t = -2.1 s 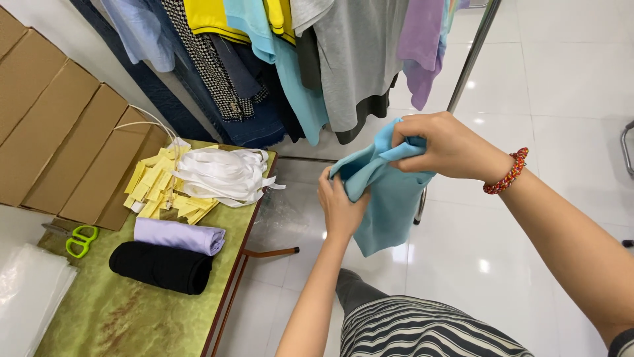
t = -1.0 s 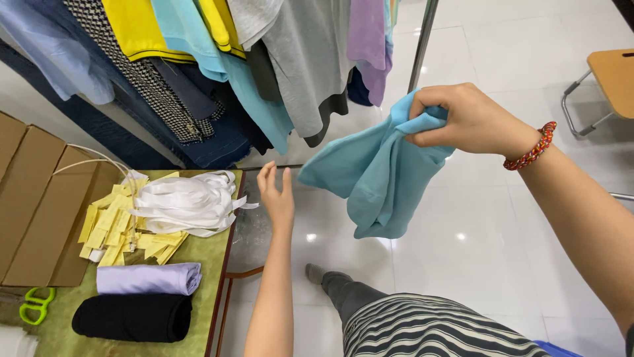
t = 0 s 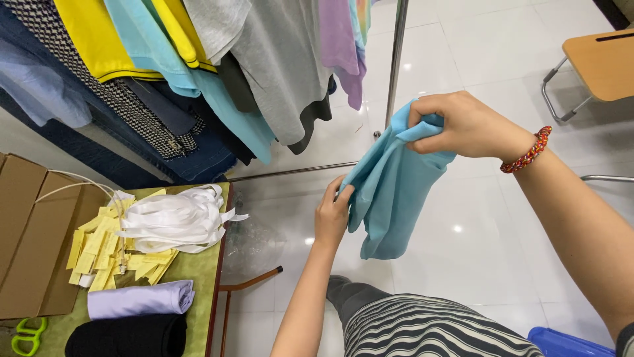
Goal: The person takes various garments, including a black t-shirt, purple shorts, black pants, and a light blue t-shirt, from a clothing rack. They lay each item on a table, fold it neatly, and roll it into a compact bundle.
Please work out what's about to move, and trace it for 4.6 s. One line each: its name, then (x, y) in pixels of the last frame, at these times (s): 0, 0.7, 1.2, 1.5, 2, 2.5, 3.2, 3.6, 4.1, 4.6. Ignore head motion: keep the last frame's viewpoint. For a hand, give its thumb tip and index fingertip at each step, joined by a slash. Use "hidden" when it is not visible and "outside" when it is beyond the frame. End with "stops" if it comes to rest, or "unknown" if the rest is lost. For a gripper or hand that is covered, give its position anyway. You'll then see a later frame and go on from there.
light blue t-shirt: (396, 183) (404, 178) (371, 203) (329, 231) (272, 303) outside outside outside outside outside
left hand: (343, 199)/(352, 187) (360, 200)/(357, 190) (284, 253)/(287, 246) (259, 290)/(263, 304) outside outside outside outside outside outside
right hand: (414, 147)/(422, 142) (430, 151)/(433, 142) (396, 155)/(394, 143) (362, 180)/(365, 175) (272, 228)/(280, 223) outside outside outside outside outside

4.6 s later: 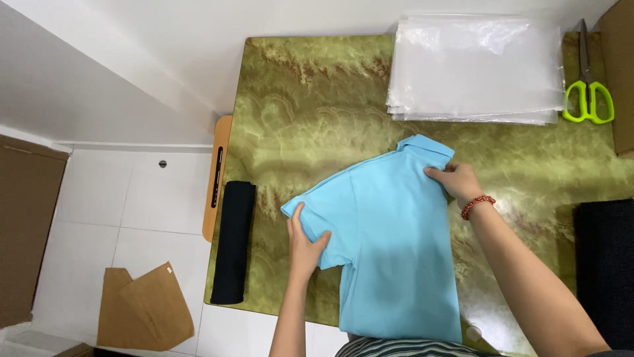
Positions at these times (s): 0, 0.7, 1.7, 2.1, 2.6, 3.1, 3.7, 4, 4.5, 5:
light blue t-shirt: (391, 238) (395, 235) (395, 236) (398, 236) (398, 232) (396, 235) (398, 251) (397, 252) (399, 255) (401, 262)
left hand: (329, 234)/(302, 201) (320, 245)/(302, 209) (378, 283)/(382, 250) (347, 262)/(337, 234) (353, 219)/(345, 202) (364, 178)/(356, 160) (356, 186)/(361, 187) (387, 192)/(368, 183) (399, 202)/(395, 186) (395, 225)/(393, 216)
right hand: (421, 172)/(434, 173) (342, 250)/(341, 227) (387, 213)/(380, 214) (383, 244)/(396, 213) (462, 195)/(468, 179) (460, 138)/(444, 151) (427, 199)/(436, 195) (427, 204)/(436, 176) (429, 204)/(427, 185) (437, 226)/(428, 215)

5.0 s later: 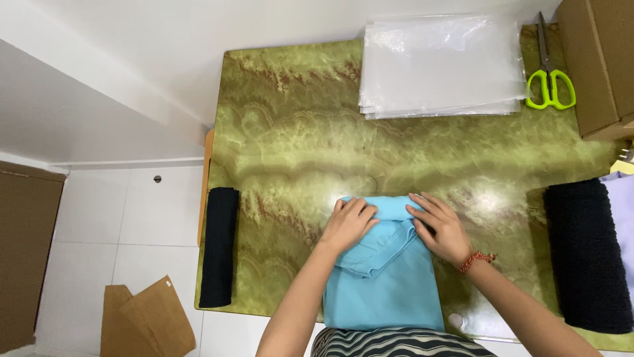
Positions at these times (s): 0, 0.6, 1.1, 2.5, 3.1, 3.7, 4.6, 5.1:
light blue t-shirt: (384, 258) (383, 260) (382, 268) (382, 279) (380, 275) (387, 268) stops
left hand: (376, 221)/(373, 213) (345, 219)/(347, 207) (343, 242)/(351, 223) (342, 267)/(349, 259) (347, 251)/(347, 229) (344, 228)/(343, 227) (347, 239)/(339, 213) (341, 225)/(338, 216)
right hand: (415, 219)/(405, 209) (407, 215)/(406, 196) (413, 236)/(405, 224) (412, 253)/(401, 229) (402, 259)/(397, 221) (406, 226)/(393, 199) (398, 241)/(391, 207) (390, 240)/(388, 213)

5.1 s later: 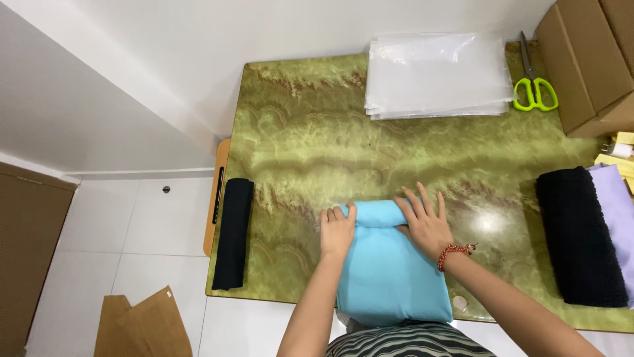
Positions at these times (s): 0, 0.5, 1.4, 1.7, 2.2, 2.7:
light blue t-shirt: (390, 258) (390, 263) (384, 265) (389, 268) stops
left hand: (350, 214)/(348, 205) (348, 226)/(349, 217) (363, 246)/(357, 218) (356, 246)/(354, 227) (363, 243)/(356, 214) (358, 229)/(359, 216)
right hand: (398, 226)/(396, 200) (392, 234)/(392, 208) (383, 258)/(386, 219) (390, 243)/(395, 220) (388, 234)/(391, 211) (379, 236)/(386, 214)

